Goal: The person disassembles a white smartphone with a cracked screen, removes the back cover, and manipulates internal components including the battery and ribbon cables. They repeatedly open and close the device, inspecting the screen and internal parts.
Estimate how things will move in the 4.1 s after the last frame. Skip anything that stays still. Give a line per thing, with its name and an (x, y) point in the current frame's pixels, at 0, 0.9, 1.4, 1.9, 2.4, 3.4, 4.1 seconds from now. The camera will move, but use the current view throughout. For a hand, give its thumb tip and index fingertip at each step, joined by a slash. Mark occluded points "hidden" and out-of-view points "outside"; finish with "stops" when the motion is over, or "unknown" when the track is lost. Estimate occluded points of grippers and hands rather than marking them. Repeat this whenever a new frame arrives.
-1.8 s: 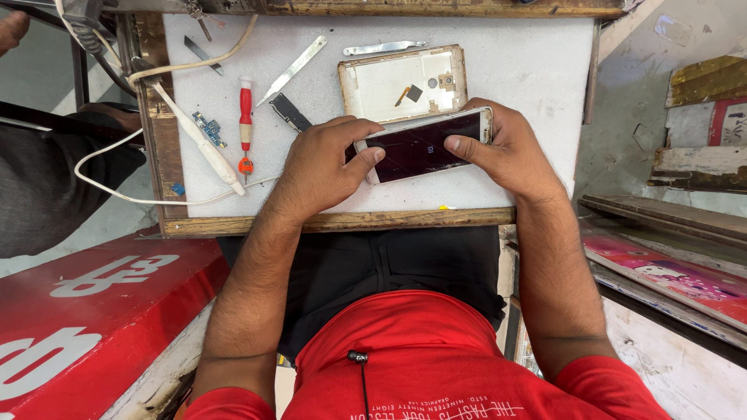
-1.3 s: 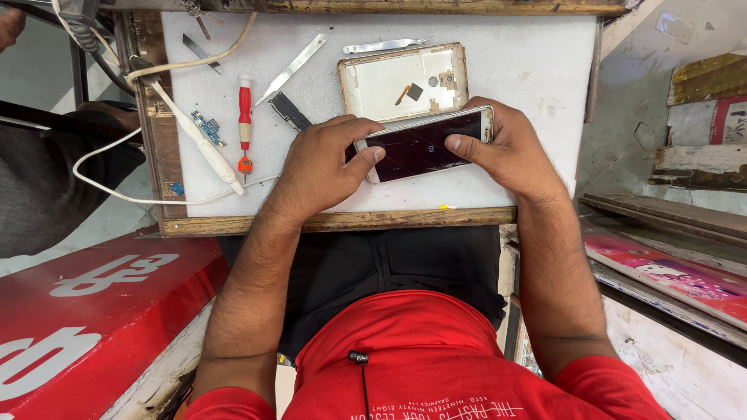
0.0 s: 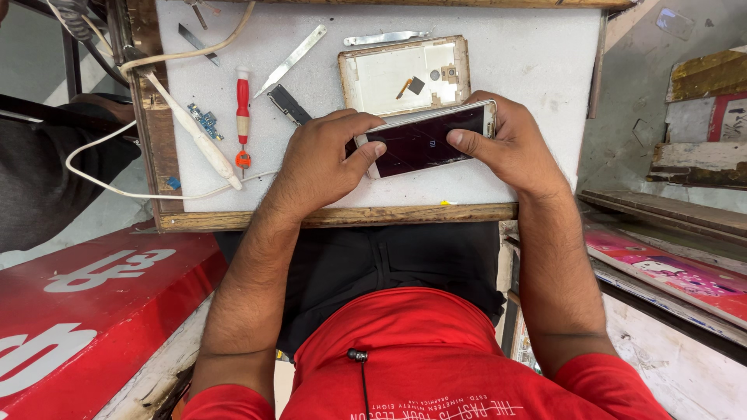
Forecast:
white smartphone with cracked screen: (426, 140) (425, 140) (426, 141) (427, 139) (425, 133) (419, 125) (416, 122)
left hand: (384, 149)/(380, 127) (383, 148)/(381, 126) (384, 148)/(381, 128) (381, 151)/(379, 128) (377, 139)/(374, 118) (375, 129)/(370, 105) (374, 128)/(364, 103)
right hand: (449, 137)/(453, 126) (449, 137)/(451, 123) (448, 138)/(451, 125) (445, 145)/(451, 131) (457, 128)/(458, 109) (471, 112)/(485, 72) (518, 82)/(512, 81)

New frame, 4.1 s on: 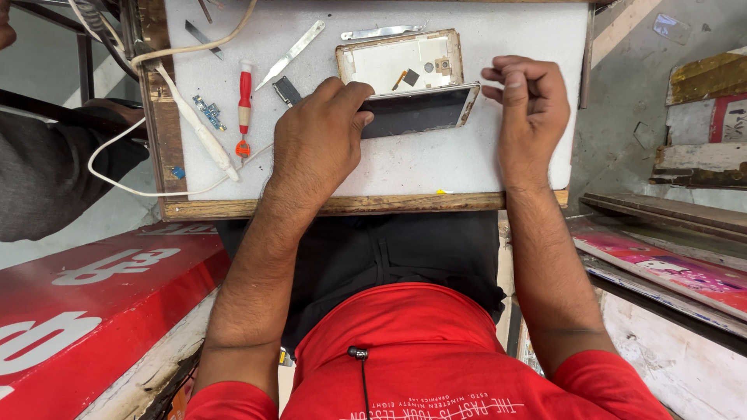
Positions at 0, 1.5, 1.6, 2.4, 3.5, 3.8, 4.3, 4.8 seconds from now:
right hand: (512, 72)/(507, 71) (454, 105)/(468, 74) (454, 105)/(466, 81) (455, 106)/(467, 82) (466, 98)/(468, 80) (474, 92)/(469, 78) (450, 106)/(466, 75) (461, 98)/(465, 77)

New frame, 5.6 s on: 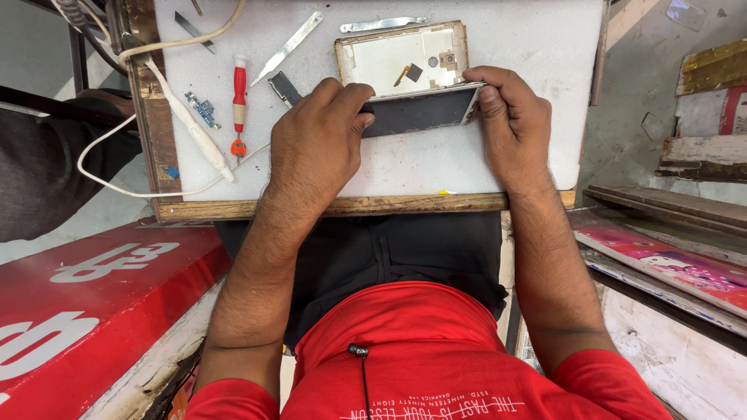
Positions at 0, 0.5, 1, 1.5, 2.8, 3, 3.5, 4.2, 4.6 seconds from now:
white smartphone with cracked screen: (417, 110) (416, 110) (417, 110) (417, 109) (418, 112) (417, 112) (415, 113) (429, 62) (422, 65)
left hand: (373, 118)/(365, 93) (371, 117)/(363, 93) (370, 117)/(364, 93) (371, 117)/(363, 93) (372, 119)/(364, 95) (373, 119)/(365, 94) (370, 120)/(362, 94) (371, 82)/(369, 51) (369, 86)/(366, 59)
right hand: (482, 85)/(470, 73) (481, 86)/(470, 72) (487, 85)/(470, 72) (490, 87)/(470, 71) (470, 96)/(470, 77) (469, 96)/(470, 77) (482, 94)/(470, 71) (473, 84)/(477, 50) (453, 74)/(459, 44)

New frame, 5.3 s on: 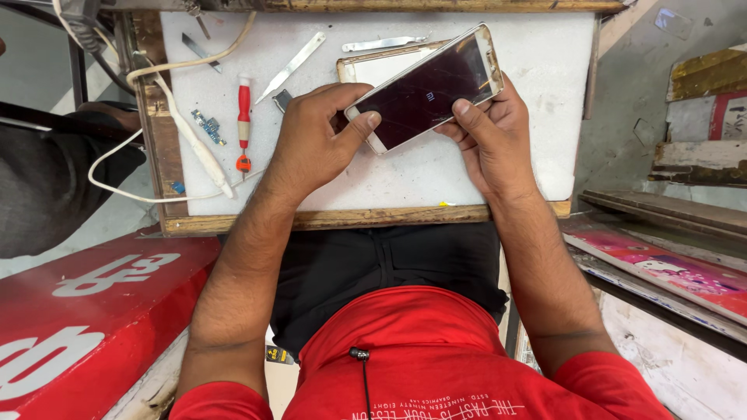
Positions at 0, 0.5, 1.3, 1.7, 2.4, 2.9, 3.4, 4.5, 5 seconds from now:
white smartphone with cracked screen: (425, 92) (426, 93) (431, 91) (430, 91) (431, 93) (432, 94) (431, 93) (429, 104) (426, 109)
right hand: (457, 99)/(460, 71) (456, 99)/(462, 72) (464, 97)/(470, 73) (461, 99)/(465, 76) (460, 101)/(467, 73) (458, 101)/(465, 79) (459, 102)/(463, 81) (366, 415)/(357, 399) outside/(365, 401)

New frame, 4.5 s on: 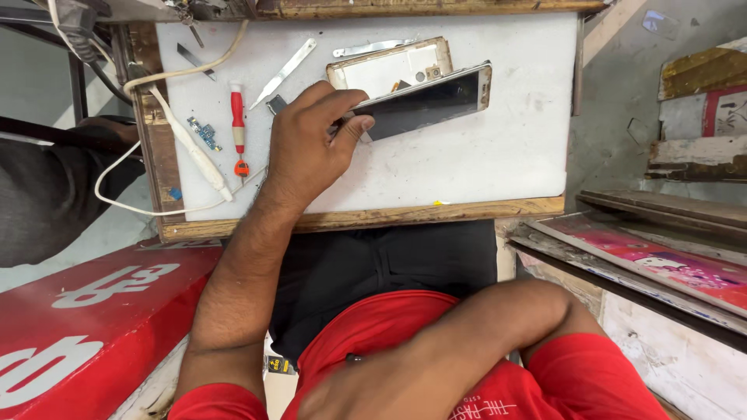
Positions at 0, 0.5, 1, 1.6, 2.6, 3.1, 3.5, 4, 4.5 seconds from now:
white smartphone with cracked screen: (421, 105) (419, 110) (418, 102) (415, 102) (413, 151) stops
left hand: (372, 120)/(364, 96) (372, 127)/(363, 103) (370, 120)/(361, 96) (370, 121)/(359, 97) (368, 173)/(376, 159) stops
right hand: (367, 410)/(358, 395) outside/(366, 397) outside/(388, 405) (524, 418)/(504, 399) (447, 165)/(445, 142) (453, 169)/(444, 159) (448, 169)/(452, 170) (449, 168)/(451, 165) (443, 169)/(451, 162)

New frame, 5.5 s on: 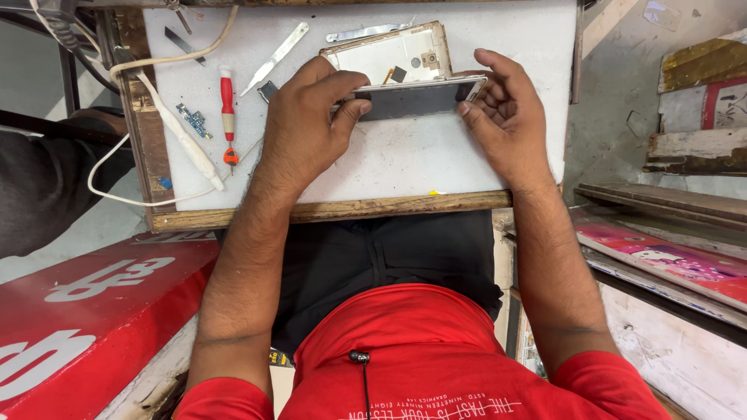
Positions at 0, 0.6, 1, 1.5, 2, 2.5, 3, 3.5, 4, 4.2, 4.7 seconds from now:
white smartphone with cracked screen: (416, 99) (409, 73) (411, 86) (409, 98) (406, 141) (403, 148) (404, 144) stops
left hand: (370, 107)/(364, 81) (355, 93)/(350, 72) (360, 100)/(355, 77) (361, 110)/(354, 86) (365, 167)/(369, 153) (367, 195)/(367, 165) (367, 199)/(362, 168) (353, 183)/(360, 154) (364, 184)/(367, 163) (362, 183)/(365, 161) (351, 179)/(353, 158)
right hand: (460, 108)/(478, 55) (466, 103)/(481, 55) (456, 97)/(459, 76) (444, 112)/(459, 75) (454, 168)/(456, 146) (409, 203)/(406, 167) (371, 229)/(371, 181) (363, 228)/(365, 186) (448, 189)/(447, 163) (458, 181)/(453, 162) (380, 205)/(372, 170)

